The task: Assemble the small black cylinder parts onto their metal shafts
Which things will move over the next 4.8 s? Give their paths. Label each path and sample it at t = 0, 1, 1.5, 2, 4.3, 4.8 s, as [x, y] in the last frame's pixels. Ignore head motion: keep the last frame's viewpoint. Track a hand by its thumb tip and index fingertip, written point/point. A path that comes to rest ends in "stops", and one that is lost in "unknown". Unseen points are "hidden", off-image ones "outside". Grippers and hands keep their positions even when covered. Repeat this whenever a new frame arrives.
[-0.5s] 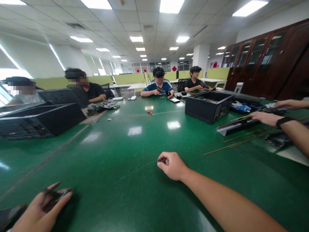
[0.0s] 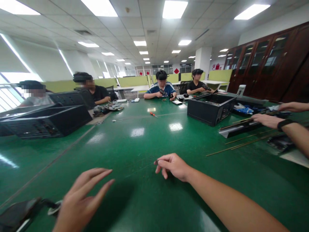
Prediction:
black cylinder with metal shaft: [53, 208] [53, 208] [101, 189] [127, 179] [143, 168] [146, 174]
small dark metal fitting: [156, 162] hidden hidden hidden hidden [162, 170]
right hand: [156, 164]/[154, 167] [156, 171]/[153, 174] [156, 175]/[152, 175] [156, 173]/[153, 168] [178, 147]/[188, 114] [158, 178]/[155, 163]

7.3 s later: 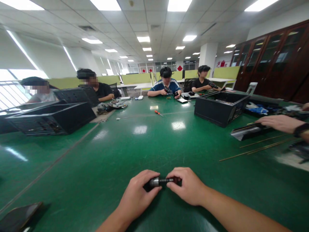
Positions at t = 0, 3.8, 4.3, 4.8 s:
black cylinder with metal shaft: [154, 182] [60, 199] [84, 184] [96, 176]
right hand: [169, 185]/[166, 183] [166, 181]/[161, 184] [166, 187]/[161, 185] [166, 192]/[161, 185]

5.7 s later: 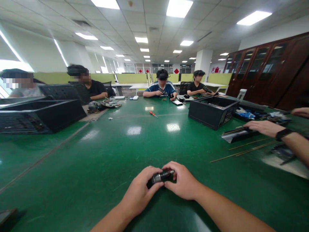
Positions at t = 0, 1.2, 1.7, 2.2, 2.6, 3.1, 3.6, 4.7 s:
black cylinder with metal shaft: [156, 179] [155, 175] [155, 175] [154, 175] [154, 175] [152, 174] [152, 173] [150, 172]
small dark metal fitting: [172, 175] [170, 173] [170, 172] [170, 172] [170, 171] [170, 170] [170, 169] [172, 167]
left hand: [161, 183]/[163, 174] [159, 181]/[160, 169] [159, 180]/[160, 169] [158, 180]/[159, 169] [158, 179]/[159, 168] [157, 178]/[158, 167] [156, 177]/[158, 167] [155, 175]/[155, 166]
right hand: [167, 184]/[162, 173] [164, 175]/[163, 176] [165, 175]/[163, 175] [165, 175]/[164, 175] [166, 174]/[165, 173] [167, 172]/[165, 172] [167, 171]/[166, 172] [169, 169]/[167, 169]

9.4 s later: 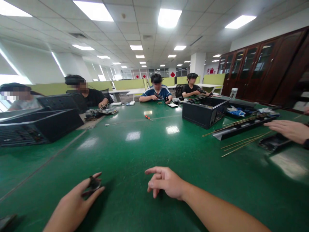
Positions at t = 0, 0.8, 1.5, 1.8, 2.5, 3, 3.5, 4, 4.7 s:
black cylinder with metal shaft: hidden [147, 179] [150, 179] [149, 177] [148, 176] [147, 174] [146, 174] stops
small dark metal fitting: hidden [160, 170] [164, 174] [164, 175] [164, 173] [163, 171] [163, 171] [164, 170] [165, 168]
right hand: [148, 185]/[145, 173] [159, 183]/[155, 167] [158, 181]/[155, 177] [157, 180]/[156, 178] [157, 177]/[156, 176] [158, 176]/[157, 175] [158, 175]/[157, 174] [159, 173]/[158, 172] [161, 171]/[160, 170]

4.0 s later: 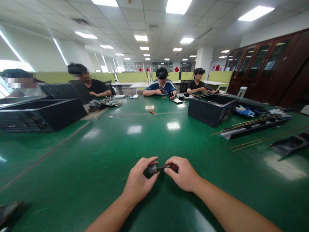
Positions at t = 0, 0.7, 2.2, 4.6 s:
black cylinder with metal shaft: [153, 169] [151, 168] hidden [92, 158]
right hand: [166, 169]/[165, 169] [168, 168]/[166, 166] [163, 167]/[161, 167] [160, 175]/[157, 161]

